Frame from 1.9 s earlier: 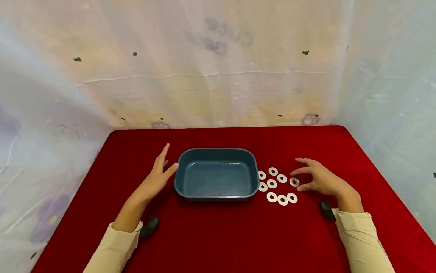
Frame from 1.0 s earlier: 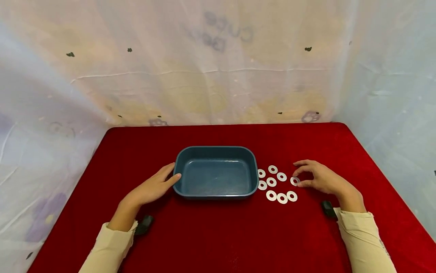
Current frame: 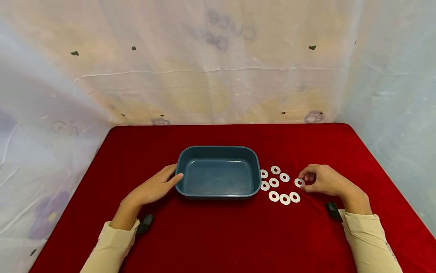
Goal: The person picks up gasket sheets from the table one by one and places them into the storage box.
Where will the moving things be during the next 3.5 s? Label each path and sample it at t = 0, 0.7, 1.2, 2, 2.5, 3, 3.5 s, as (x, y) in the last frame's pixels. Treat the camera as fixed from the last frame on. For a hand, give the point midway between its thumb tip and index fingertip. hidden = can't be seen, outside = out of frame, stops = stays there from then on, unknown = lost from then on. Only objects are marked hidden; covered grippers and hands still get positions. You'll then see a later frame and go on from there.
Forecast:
silver metal ring gasket: (300, 183) (303, 172) (301, 170) (298, 157) (290, 161) (285, 162) (279, 164)
right hand: (299, 186) (303, 176) (301, 173) (297, 160) (290, 164) (285, 165) (278, 167)

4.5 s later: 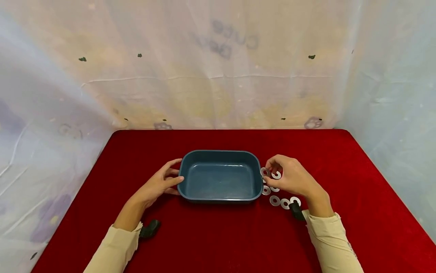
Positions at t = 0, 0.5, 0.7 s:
silver metal ring gasket: (265, 172) (257, 176) (254, 177)
right hand: (264, 176) (255, 179) (252, 179)

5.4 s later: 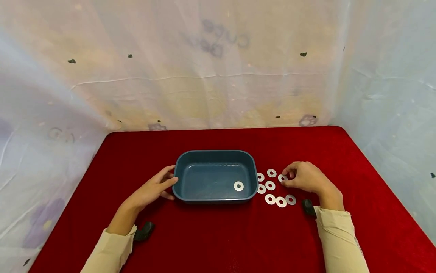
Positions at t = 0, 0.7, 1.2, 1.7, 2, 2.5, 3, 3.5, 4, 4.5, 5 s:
silver metal ring gasket: (283, 178) (284, 174) (284, 173) (284, 173) (284, 172) (284, 169) (284, 168) (281, 167) (275, 168) (269, 169) (262, 171)
right hand: (282, 182) (282, 178) (282, 176) (283, 176) (284, 175) (283, 173) (283, 171) (280, 171) (275, 172) (268, 172) (261, 174)

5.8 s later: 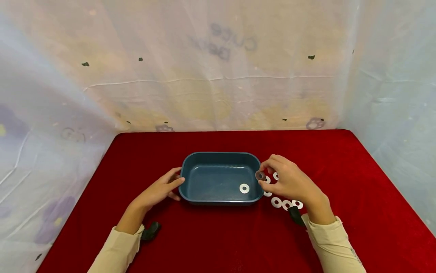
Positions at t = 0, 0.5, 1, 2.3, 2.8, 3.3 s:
silver metal ring gasket: (260, 176) (253, 179) (247, 182) (243, 185) (240, 186) (232, 188)
right hand: (259, 179) (250, 183) (245, 186) (241, 189) (238, 190) (236, 188)

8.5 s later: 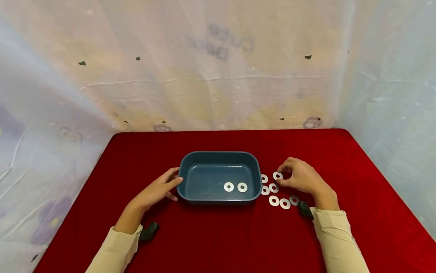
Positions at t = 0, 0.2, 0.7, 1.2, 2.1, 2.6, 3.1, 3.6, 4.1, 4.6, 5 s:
silver metal ring gasket: (278, 176) (278, 174) (281, 171) (280, 170) (277, 170) (278, 169) (280, 167) (278, 168) (274, 168) (267, 171) (264, 172)
right hand: (276, 178) (277, 176) (279, 173) (279, 172) (276, 172) (277, 171) (279, 169) (276, 169) (272, 171) (265, 174) (261, 174)

